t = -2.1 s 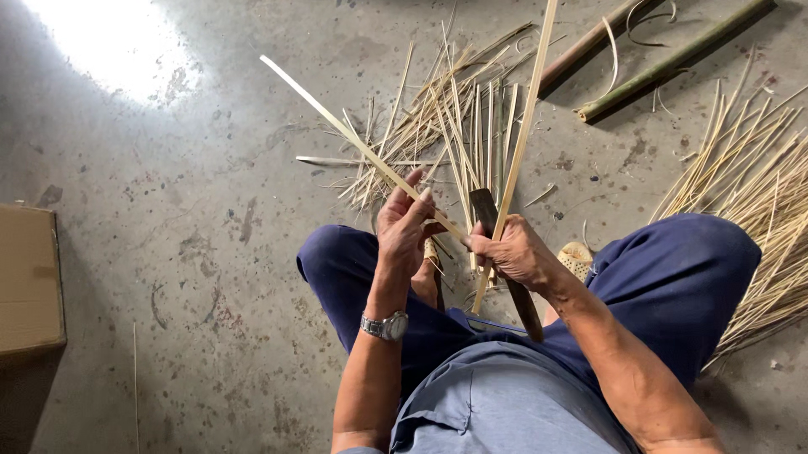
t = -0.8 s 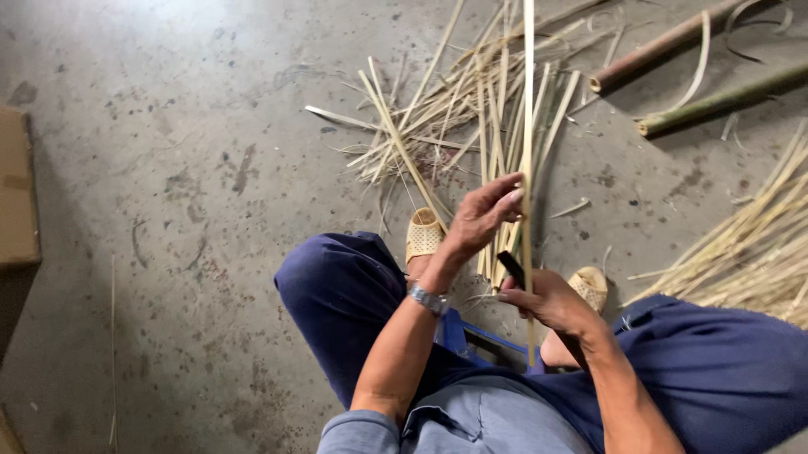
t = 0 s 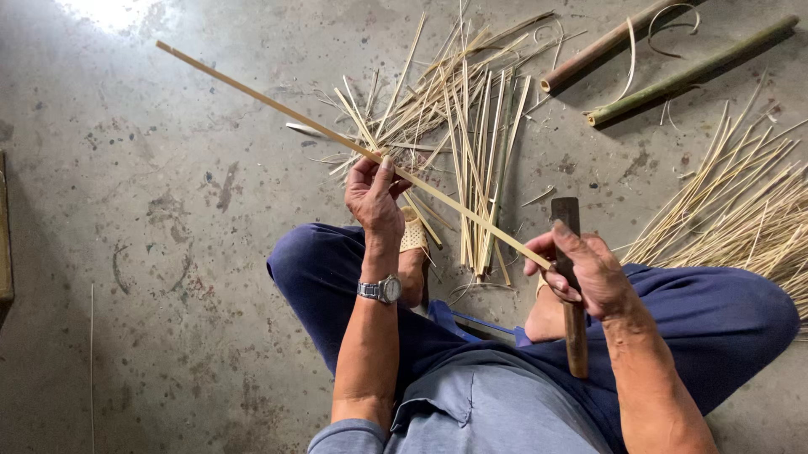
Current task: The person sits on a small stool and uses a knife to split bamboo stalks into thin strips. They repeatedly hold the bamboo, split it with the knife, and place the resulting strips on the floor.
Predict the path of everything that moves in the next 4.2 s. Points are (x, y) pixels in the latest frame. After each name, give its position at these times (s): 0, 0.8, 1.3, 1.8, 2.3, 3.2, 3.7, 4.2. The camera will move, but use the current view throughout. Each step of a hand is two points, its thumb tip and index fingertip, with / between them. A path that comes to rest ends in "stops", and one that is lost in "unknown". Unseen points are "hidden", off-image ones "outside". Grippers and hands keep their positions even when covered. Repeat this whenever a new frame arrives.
knife with wooden handle: (571, 288) (752, 311) (654, 331) (510, 204) (477, 237) (455, 227) (445, 220) (426, 206)
long pale bamboo strip: (360, 151) (496, 231) (431, 179) (437, 93) (410, 61) (410, 61) (425, 70) (426, 90)
left hand: (385, 161)/(380, 154) (349, 154)/(348, 150) (359, 116)/(365, 113) (325, 94)/(327, 85) (336, 72)/(334, 63) (369, 73)/(365, 57) (377, 84)/(369, 59) (379, 91)/(372, 66)
right hand: (552, 236)/(531, 251) (707, 316)/(703, 312) (595, 303)/(597, 301) (483, 179)/(488, 183) (449, 211)/(456, 220) (439, 204)/(445, 205) (430, 200)/(433, 201) (407, 187)/(411, 198)

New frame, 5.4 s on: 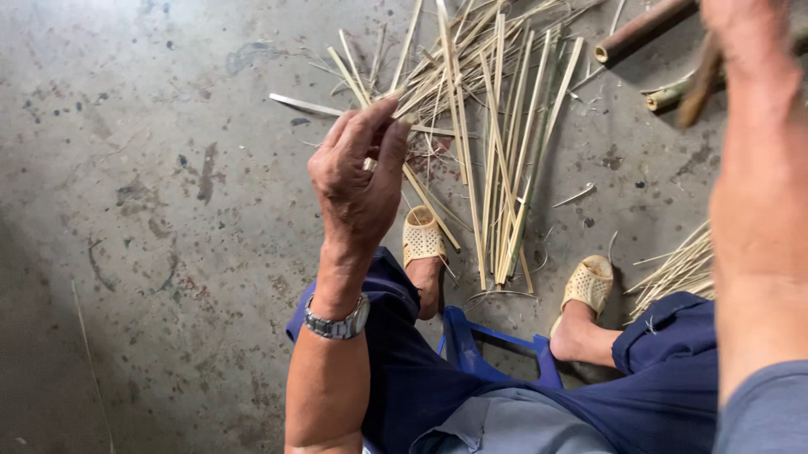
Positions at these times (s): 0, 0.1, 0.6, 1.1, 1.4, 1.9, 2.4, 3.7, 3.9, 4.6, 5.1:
knife with wooden handle: (707, 63) (667, 97) (514, 267) (507, 260) (510, 252) (485, 201) (481, 203) (465, 206) (482, 214) (536, 232) (534, 221)
long pale bamboo strip: (449, 73) (449, 73) (449, 73) (449, 73) (449, 73) (456, 56) (450, 52) (415, 57) (422, 56) (424, 66) (424, 66)
narrow bamboo splint: (499, 136) (499, 136) (499, 136) (499, 136) (499, 136) (499, 136) (499, 136) (499, 136) (499, 136) (503, 109) (500, 109)
left hand: (401, 122)/(393, 98) (407, 126)/(399, 102) (441, 132)/(434, 104) (439, 137)/(433, 108) (441, 137)/(434, 104) (437, 146)/(430, 117) (438, 153)/(429, 121) (433, 149)/(426, 113) (437, 149)/(429, 114) (448, 149)/(446, 113) (454, 145)/(449, 117)
right hand: outside/(652, 18) (627, 56)/(625, 72) (487, 234)/(493, 238) (475, 240)/(486, 241) (495, 223)/(496, 225) (458, 179)/(472, 177) (454, 177)/(467, 179) (445, 174)/(446, 183) (456, 190)/(461, 197) (511, 206)/(521, 207) (503, 204)/(515, 207)

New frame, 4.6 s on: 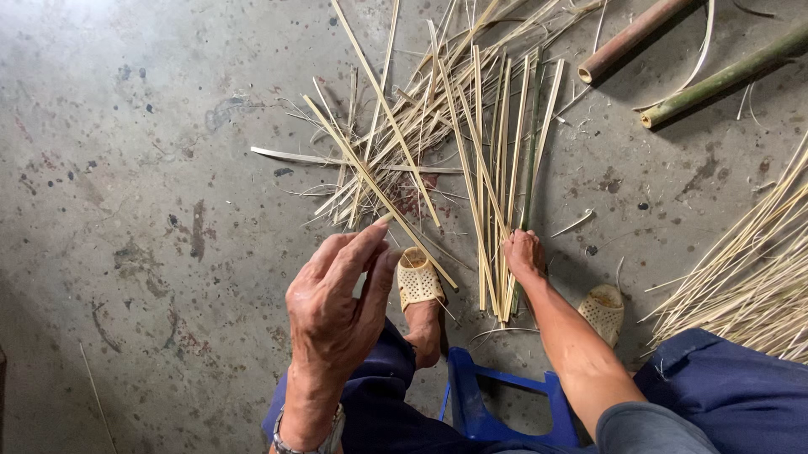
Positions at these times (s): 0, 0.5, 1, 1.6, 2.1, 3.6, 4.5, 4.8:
knife with wooden handle: (530, 262) (528, 250) (520, 242) (535, 301) (693, 412) outside (753, 415) (658, 402)
narrow bamboo splint: (476, 151) (475, 150) (485, 144) (419, 283) (462, 296) outside (645, 334) outside
left hand: (394, 253)/(385, 220) (400, 248)/(390, 221) (403, 243)/(390, 214) (405, 318)/(396, 292) (477, 278)/(479, 277) (515, 399)/(524, 404) (375, 268)/(396, 268) outside
right hand: (502, 237)/(512, 237) (494, 235)/(507, 237) (504, 225)/(511, 231) (488, 278)/(496, 264) (683, 363)/(670, 353) outside/(543, 432) (782, 385)/(759, 364) (623, 376)/(625, 366)

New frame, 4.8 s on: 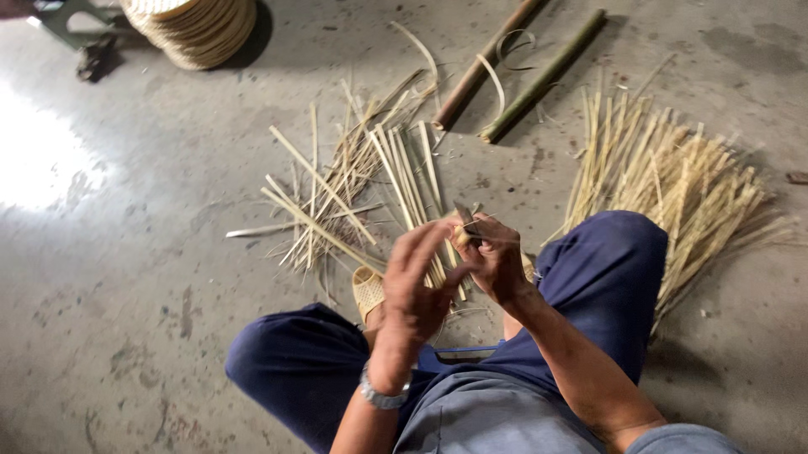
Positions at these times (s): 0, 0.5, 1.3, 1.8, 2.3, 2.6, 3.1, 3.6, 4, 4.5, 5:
knife with wooden handle: (486, 246) (484, 269) (497, 245) (468, 282) (448, 278) (480, 307) (464, 326) (456, 325) (447, 316) (443, 312) (444, 308)
narrow bamboo splint: (465, 227) (419, 247) (412, 249) (405, 270) (403, 267) (397, 264) (405, 270) (403, 272) (399, 272) (391, 269) (392, 266)
left hand: (462, 269)/(440, 234) (419, 251)/(413, 236) (412, 253)/(409, 242) (409, 267)/(404, 246) (411, 266)/(406, 249) (406, 261)/(398, 251) (409, 269)/(405, 253) (406, 267)/(402, 254) (397, 260)/(395, 250) (391, 258)/(388, 251) (394, 253)/(392, 245)
right hand: (457, 237)/(456, 231) (444, 273)/(440, 247) (452, 239)/(447, 216) (422, 278)/(409, 258) (407, 268)/(404, 273) (450, 267)/(432, 262) (423, 300)/(407, 260) (413, 302)/(396, 261) (403, 294)/(389, 254) (405, 297)/(392, 251) (407, 293)/(394, 247)

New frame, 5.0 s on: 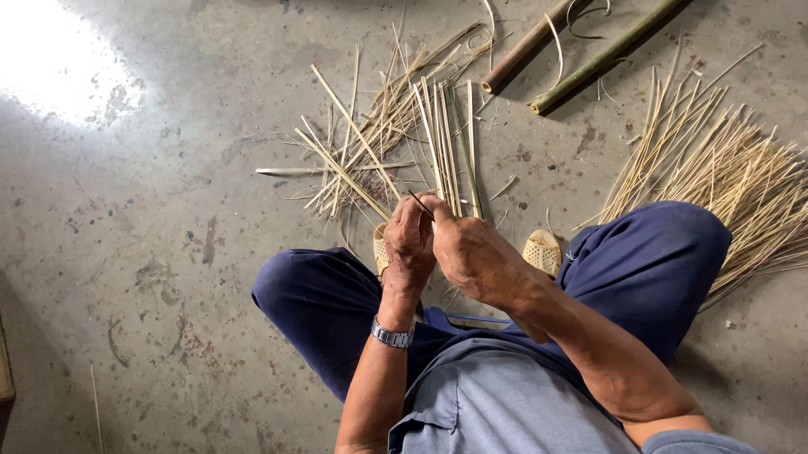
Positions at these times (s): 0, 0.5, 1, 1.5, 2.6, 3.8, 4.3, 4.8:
knife with wooden handle: (477, 267) (487, 278) (479, 260) (477, 253) (475, 250) (474, 250) (477, 249) (475, 242)
left hand: (432, 204)/(432, 195) (436, 227)/(442, 209) (437, 222)/(449, 198) (433, 230)/(438, 214) (431, 226)/(439, 209) (427, 223)/(436, 207) (429, 222)/(439, 206) (434, 218)/(440, 204)
right hand: (442, 246)/(437, 197) (454, 258)/(445, 218) (454, 249)/(448, 208) (452, 256)/(450, 222) (453, 253)/(448, 220) (452, 253)/(446, 219) (454, 249)/(448, 216) (448, 242)/(443, 210)

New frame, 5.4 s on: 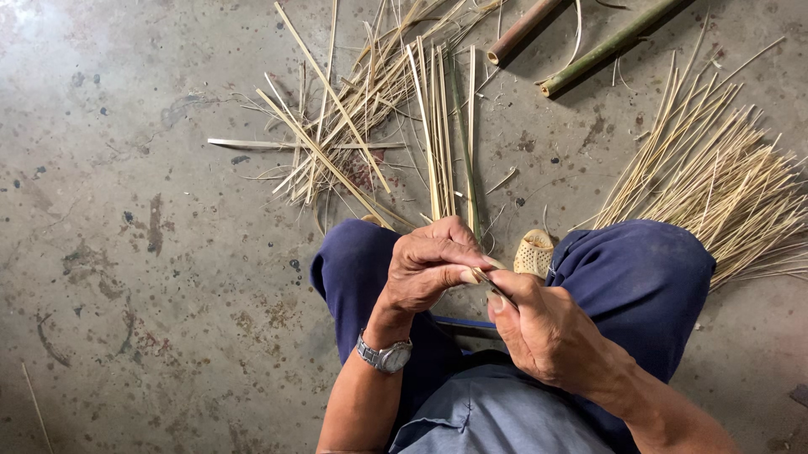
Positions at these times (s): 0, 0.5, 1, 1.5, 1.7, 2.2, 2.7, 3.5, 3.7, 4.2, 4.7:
knife with wooden handle: (532, 322) (532, 322) (533, 322) (541, 333) (544, 340) (549, 374) (549, 359) (520, 316) (523, 326) (501, 323) (518, 318)
narrow bamboo splint: (477, 272) (478, 272) (478, 272) (483, 272) (481, 271) (476, 273) (470, 271) (461, 257) (460, 249) (458, 246) (478, 242)
left hand: (477, 278)/(485, 261) (479, 279)/(485, 262) (479, 277)/(485, 260) (482, 278)/(489, 263) (483, 279)/(486, 267) (480, 281)/(483, 271) (474, 279)/(476, 269) (465, 262)/(470, 235) (462, 255)/(456, 191) (473, 248)/(410, 185) (488, 228)/(443, 200)
right hand: (490, 308)/(494, 278) (491, 307)/(493, 277) (491, 307)/(493, 277) (494, 309)/(503, 299) (500, 309)/(506, 293) (491, 320)/(498, 276) (483, 308)/(490, 303) (476, 311)/(496, 295) (478, 287)/(483, 251) (473, 272)/(455, 230) (494, 262)/(483, 235)

